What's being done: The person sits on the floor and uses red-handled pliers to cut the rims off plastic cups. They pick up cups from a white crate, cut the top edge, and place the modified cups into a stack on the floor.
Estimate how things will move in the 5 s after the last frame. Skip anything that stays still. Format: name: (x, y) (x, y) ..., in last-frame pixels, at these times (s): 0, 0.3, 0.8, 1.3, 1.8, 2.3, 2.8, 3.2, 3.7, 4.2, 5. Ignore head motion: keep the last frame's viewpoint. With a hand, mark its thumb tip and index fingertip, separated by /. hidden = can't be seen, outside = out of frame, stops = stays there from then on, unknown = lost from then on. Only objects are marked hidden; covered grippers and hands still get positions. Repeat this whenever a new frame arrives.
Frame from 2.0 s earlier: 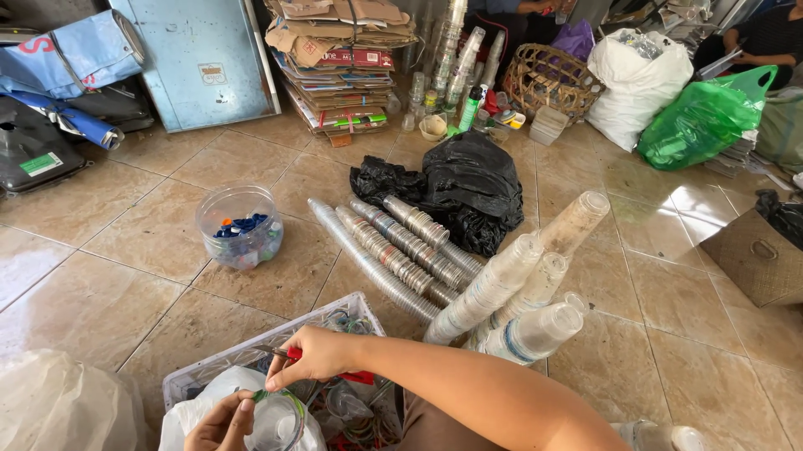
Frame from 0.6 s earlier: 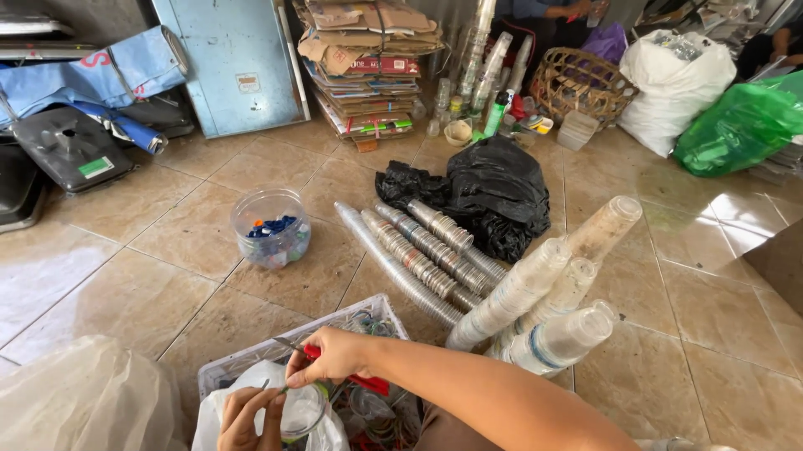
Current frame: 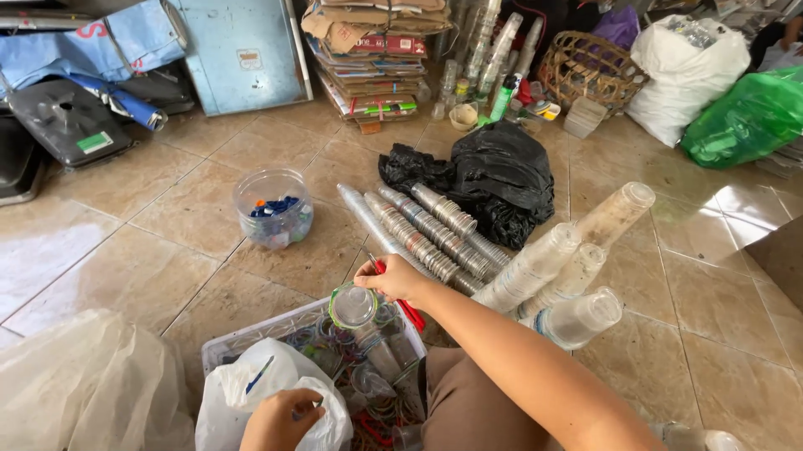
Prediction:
red-handled cutter: (391, 286) (389, 290) (388, 304) (364, 323) (354, 326) (368, 314) (363, 324) (366, 334) (378, 330) (386, 333) (387, 343)
clear plastic cup with green rim: (354, 308) (350, 313) (349, 346) (333, 379) (327, 374) (335, 360) (318, 379) (303, 369) (316, 395) (321, 404) (329, 415)
left hand: (320, 413)/(318, 405) (328, 380)/(298, 335) (343, 388)/(308, 338) (315, 367)/(320, 365) (310, 361)/(320, 359) (317, 357)/(319, 344) (341, 379)/(305, 348) (326, 366)/(306, 351) (329, 390)/(338, 374) (337, 407)/(347, 393) (344, 422)/(350, 412)
right hand: (357, 283)/(360, 284) (354, 286)/(354, 287) (353, 319)/(356, 317) (340, 349)/(340, 347) (332, 349)/(336, 347) (340, 333)/(337, 330) (331, 337)/(327, 332) (324, 377)/(329, 359) (351, 373)/(347, 343) (356, 380)/(356, 356) (358, 392)/(362, 369)

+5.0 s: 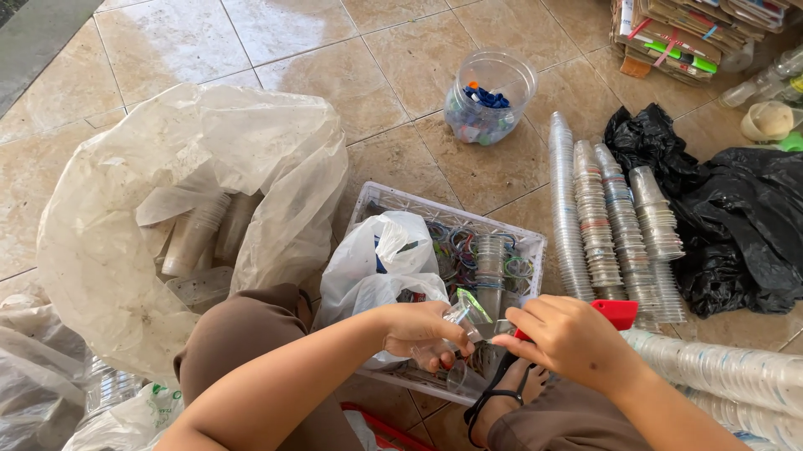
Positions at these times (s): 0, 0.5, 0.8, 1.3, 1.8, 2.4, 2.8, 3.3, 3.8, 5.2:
red-handled cutter: (558, 322) (567, 317) (572, 326) (568, 332) (560, 336) (563, 338) (557, 337) (561, 332) (559, 340) (564, 339)
clear plastic cup with green rim: (452, 330) (461, 350) (457, 341) (462, 342) (464, 343) (465, 344) (461, 336) (462, 350) (460, 345) (467, 342)
left hand: (464, 348)/(468, 341) (468, 371)/(481, 364) (460, 356)/(473, 355) (475, 365)/(479, 354) (479, 371)/(486, 360) (475, 377)/(477, 364) (467, 372)/(466, 347) (466, 384)/(468, 366) (468, 386)/(469, 366) (468, 374)/(472, 325)
right hand: (497, 338)/(513, 322) (505, 337)/(519, 319) (524, 359)/(531, 330) (513, 360)/(523, 334) (505, 361)/(518, 338) (504, 363)/(517, 336) (500, 356)/(518, 340) (512, 350)/(521, 327) (508, 367)/(520, 342) (507, 359)/(526, 347)

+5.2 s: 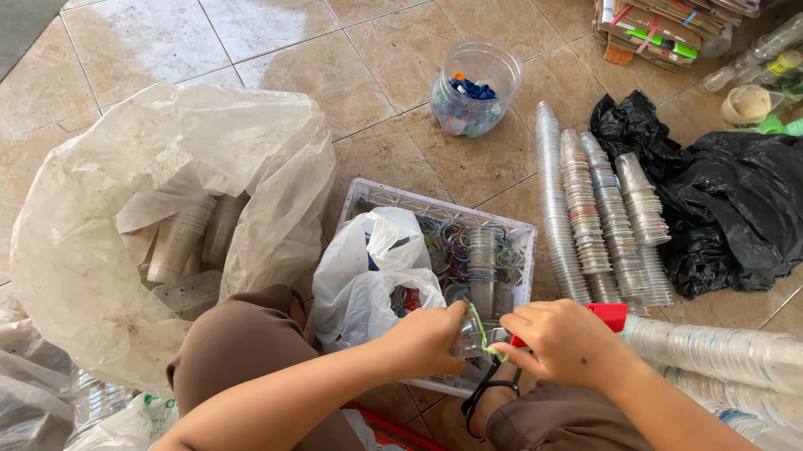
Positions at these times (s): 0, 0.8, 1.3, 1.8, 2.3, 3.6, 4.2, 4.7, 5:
red-handled cutter: (552, 326) (553, 322) (560, 313) (551, 321) (553, 318) (559, 319) (550, 298) stops
clear plastic cup with green rim: (457, 333) (460, 317) (451, 313) (455, 316) (460, 318) (468, 312) (477, 318) stops
left hand: (459, 365)/(461, 316) (452, 309)/(459, 288) (443, 307)/(451, 280) (452, 312)/(456, 303) (472, 341)/(469, 288) (457, 300)/(477, 274) (484, 359)/(492, 316) (484, 351)/(497, 302) (483, 345)/(492, 304)
right hand: (497, 349)/(514, 335) (495, 339)/(518, 328) (497, 321)/(521, 310) (488, 332)/(517, 326) (496, 325)/(518, 315) (509, 323)/(527, 317) (519, 290)/(523, 298) (514, 296)/(506, 300) (514, 297)/(510, 301)

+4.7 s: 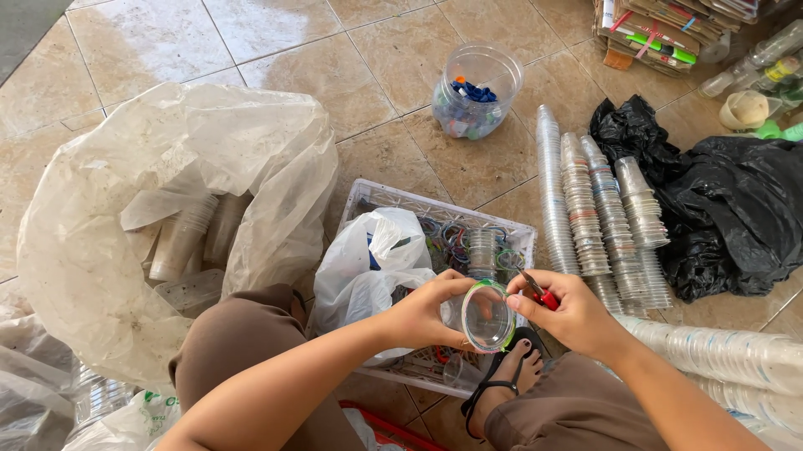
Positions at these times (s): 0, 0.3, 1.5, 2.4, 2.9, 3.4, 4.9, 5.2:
red-handled cutter: (548, 299) (549, 303) (534, 300) (521, 298) (531, 294) (515, 295) (547, 299) (552, 295)
clear plastic cup with green rim: (479, 316) (479, 315) (480, 326) (469, 271) (449, 275) (439, 270) (450, 299) (456, 312)
left hand: (484, 352)/(497, 303) (483, 346)/(493, 305) (474, 308)/(476, 306) (467, 259)/(469, 283) (481, 293)/(479, 274) (479, 291)/(458, 248) (497, 325)/(486, 266) (502, 340)/(496, 278)
right hand: (514, 298)/(506, 302) (514, 299)/(510, 303) (502, 304)/(504, 309) (487, 280)/(485, 283) (495, 281)/(495, 289) (526, 284)/(503, 298) (521, 289)/(524, 302) (539, 279)/(535, 291)

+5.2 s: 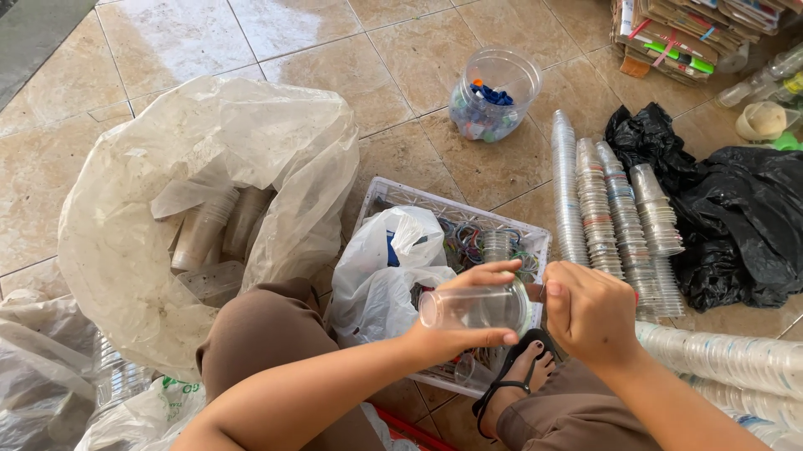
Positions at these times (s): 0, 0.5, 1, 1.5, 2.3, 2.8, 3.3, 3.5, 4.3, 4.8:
red-handled cutter: (571, 296) (567, 308) (571, 305) (570, 313) (579, 303) (581, 317) (557, 282) (550, 288) (550, 287) outside
clear plastic cup with green rim: (474, 309) (471, 306) (490, 335) (481, 311) (500, 333) (484, 309) (442, 301) (392, 240) (484, 273) (482, 301)
left hand: (520, 338)/(514, 277) (510, 340)/(508, 272) (518, 368)/(521, 310) (517, 346)/(504, 278) (525, 380)/(531, 307) (512, 346)/(511, 278) (471, 335)/(469, 271) (433, 255)/(409, 230) (469, 301)/(467, 223) (463, 279)/(448, 209)
right hand: (559, 279)/(552, 292) (547, 297)/(544, 306) (552, 288)/(547, 304) (551, 298)/(546, 311) (582, 280)/(560, 310) (541, 311)/(540, 327) (524, 269)/(522, 294) (515, 271)/(510, 292) (496, 301)/(503, 250) outside

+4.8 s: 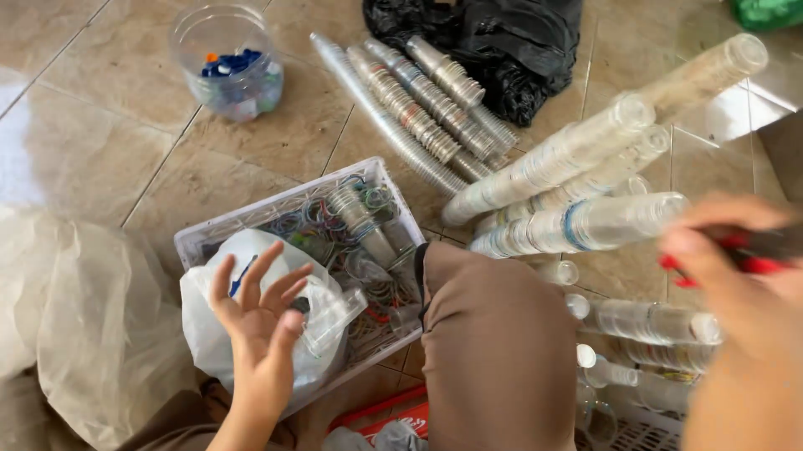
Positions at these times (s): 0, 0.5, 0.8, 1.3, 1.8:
red-handled cutter: (740, 254) (799, 406) (801, 410) outside (668, 398)
clear plastic cup with green rim: (331, 318) (392, 277) (422, 283) (704, 381) (630, 379)
left hand: (298, 313)/(234, 257) (405, 293)/(407, 275) (425, 294)/(427, 252) (726, 378)/outside (289, 238)/(234, 218)
right hand: (673, 245)/(681, 229) outside (791, 373)/(780, 362) outside (628, 388)/(655, 371)

